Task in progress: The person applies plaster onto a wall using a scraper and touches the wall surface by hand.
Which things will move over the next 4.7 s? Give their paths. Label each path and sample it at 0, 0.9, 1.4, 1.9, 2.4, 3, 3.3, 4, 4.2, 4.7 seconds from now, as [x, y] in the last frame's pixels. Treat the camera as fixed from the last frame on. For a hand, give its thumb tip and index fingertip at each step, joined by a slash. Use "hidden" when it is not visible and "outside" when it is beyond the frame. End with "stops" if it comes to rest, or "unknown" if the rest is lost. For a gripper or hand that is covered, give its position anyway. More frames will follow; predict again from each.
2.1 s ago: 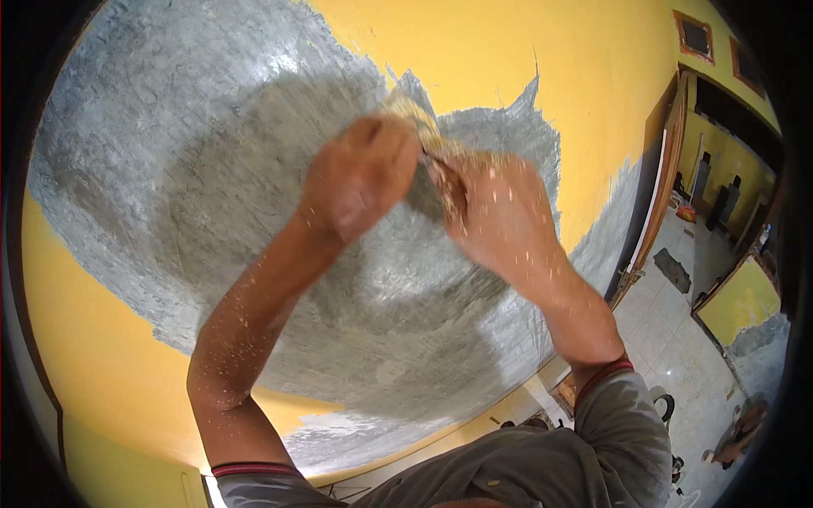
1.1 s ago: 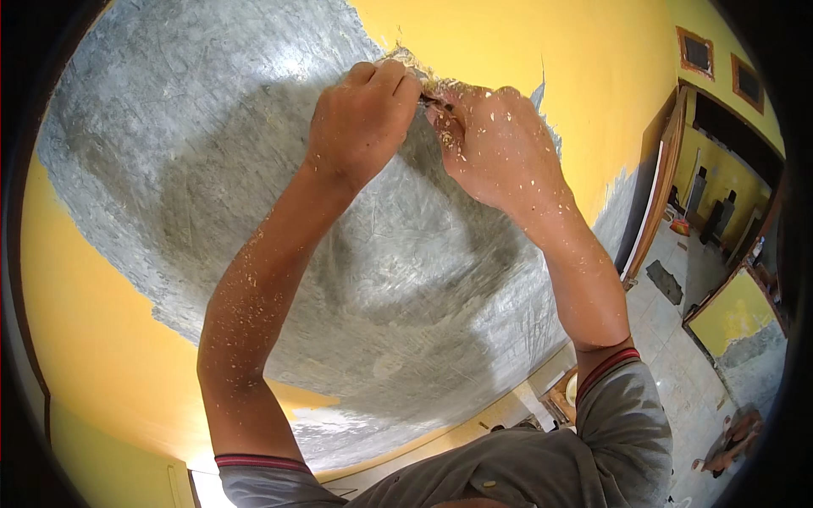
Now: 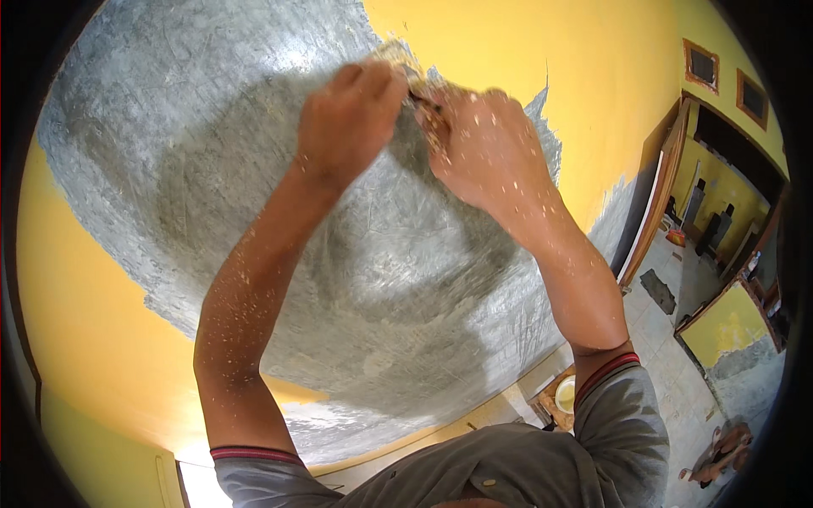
metal paint scraper: [414, 79] [403, 47] [418, 86] [400, 45] [393, 40] [440, 267] [459, 312] [424, 68] [457, 128] [501, 230]
left hand: [385, 98]/[396, 84] [360, 83]/[382, 48] [385, 91]/[389, 88] [368, 68]/[376, 61] [371, 68]/[377, 57] [391, 272]/[386, 273] [419, 288]/[415, 288] [335, 393]/[323, 389] [333, 378]/[290, 379] [364, 355]/[290, 365]
right hand: [436, 118]/[437, 110] [424, 90]/[425, 83] [432, 111]/[428, 97] [422, 87]/[423, 77] [423, 84]/[421, 70] [458, 289]/[450, 276] [476, 327]/[472, 320] [454, 94]/[443, 66] outside [496, 239]/[500, 220]

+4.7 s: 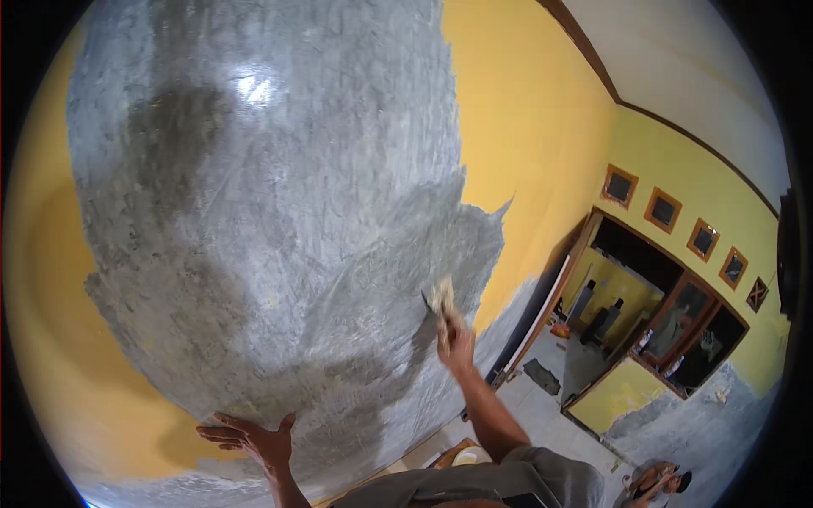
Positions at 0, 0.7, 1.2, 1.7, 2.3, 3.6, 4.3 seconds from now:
metal paint scraper: [446, 306] [416, 289] [445, 386] [433, 405] [444, 361] [454, 207] [470, 200]
left hand: [292, 413]/[212, 415] [288, 413]/[210, 415] [268, 304]/[163, 253] [416, 305]/[421, 248] [378, 407]/[348, 373] [422, 213]/[438, 208] [435, 202]/[444, 202]
right hand: [442, 313]/[446, 297] [408, 314]/[416, 287] [443, 407]/[445, 388] [433, 421]/[433, 407] [447, 377]/[442, 363] [456, 240]/[455, 220] [473, 225]/[470, 215]

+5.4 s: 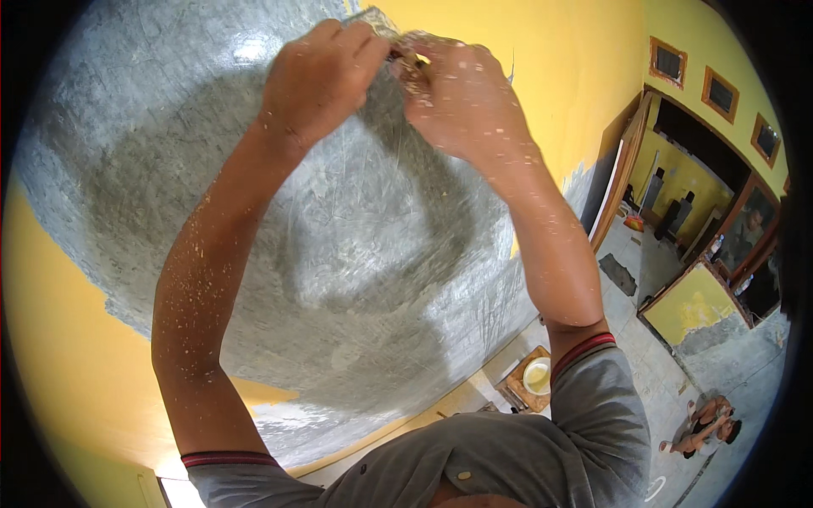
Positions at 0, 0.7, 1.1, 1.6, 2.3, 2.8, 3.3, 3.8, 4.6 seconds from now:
metal paint scraper: [395, 43] [406, 66] [393, 41] [395, 66] [365, 8] [383, 31] [379, 6] outside [365, 13]
left hand: [362, 69]/[370, 59] [368, 72]/[377, 69] [363, 60]/[369, 59] [356, 70]/[363, 70] [335, 29]/[346, 25] [338, 36]/[354, 28] [338, 14]/[350, 5] [312, 7]/outside [329, 26]/[332, 25]
right hand: [412, 79]/[410, 64] [416, 82]/[414, 71] [408, 73]/[407, 62] [407, 91]/[401, 76] [382, 38]/[380, 29] [389, 42]/[392, 29] [390, 31]/[385, 18] [375, 2]/outside [384, 33]/[377, 24]

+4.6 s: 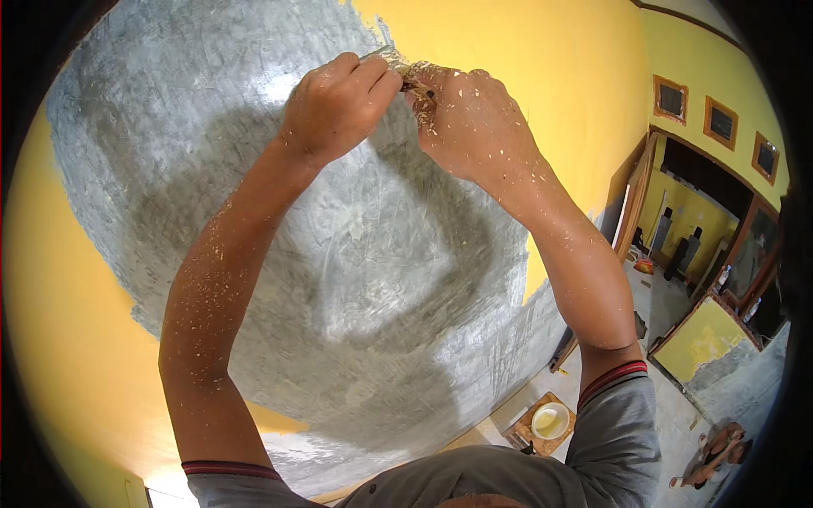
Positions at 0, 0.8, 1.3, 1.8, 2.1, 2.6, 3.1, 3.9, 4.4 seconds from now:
metal paint scraper: [405, 75] [402, 65] [382, 21] [375, 7] [374, 1] [361, 25] outside [378, 4] outside
left hand: [373, 83]/[375, 84] [358, 70]/[367, 63] [345, 45]/[361, 32] [332, 31]/[359, 13] [331, 32]/[354, 13] [320, 41]/[339, 16] [319, 5]/outside [311, 89]/[294, 45] [320, 341]/[302, 332]
right hand: [422, 97]/[414, 86] [408, 76]/[403, 67] [393, 51]/[389, 45] [388, 34]/[387, 25] [386, 36]/[374, 25] [369, 28]/[366, 22] outside [398, 18]/[397, 7] [397, 24]/[424, 23]

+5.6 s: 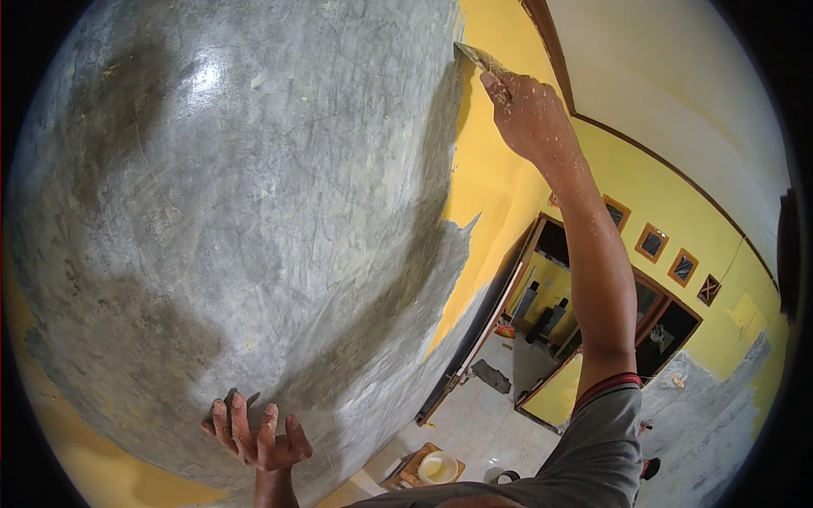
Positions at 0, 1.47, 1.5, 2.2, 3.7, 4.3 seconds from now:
metal paint scraper: [486, 66] [469, 6] [474, 2] outside outside hidden
left hand: [286, 420]/[270, 406] [293, 405]/[253, 383] [296, 404]/[255, 383] [305, 410]/[265, 391] [300, 412]/[258, 394] [308, 411]/[262, 392]
right hand: [485, 69]/[502, 81] [474, 30]/[489, 38] [481, 27]/[496, 35] [490, 12]/[487, 6] outside outside

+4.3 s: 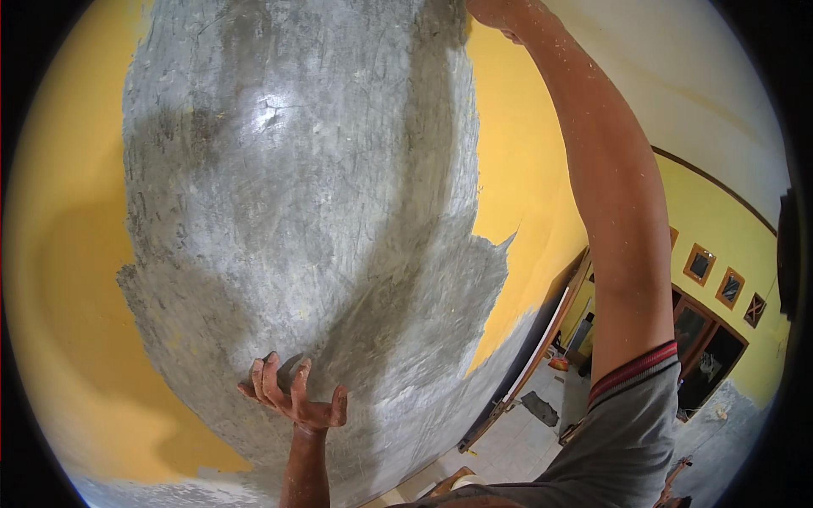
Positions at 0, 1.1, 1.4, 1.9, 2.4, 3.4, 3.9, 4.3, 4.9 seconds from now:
metal paint scraper: hidden [460, 500] [423, 427] [463, 239] [459, 350] [447, 460] [481, 107] [481, 41] [449, 434]
left hand: [341, 386]/[305, 364] [323, 409]/[285, 391] [332, 415]/[287, 400] unknown
right hand: outside/[488, 5] [463, 504]/[463, 502] [420, 437]/[425, 425] [457, 257]/[462, 232] [465, 55]/[468, 51] [440, 461]/[442, 452] [469, 125]/[479, 100] [471, 56]/[478, 47] [444, 438]/[446, 425]

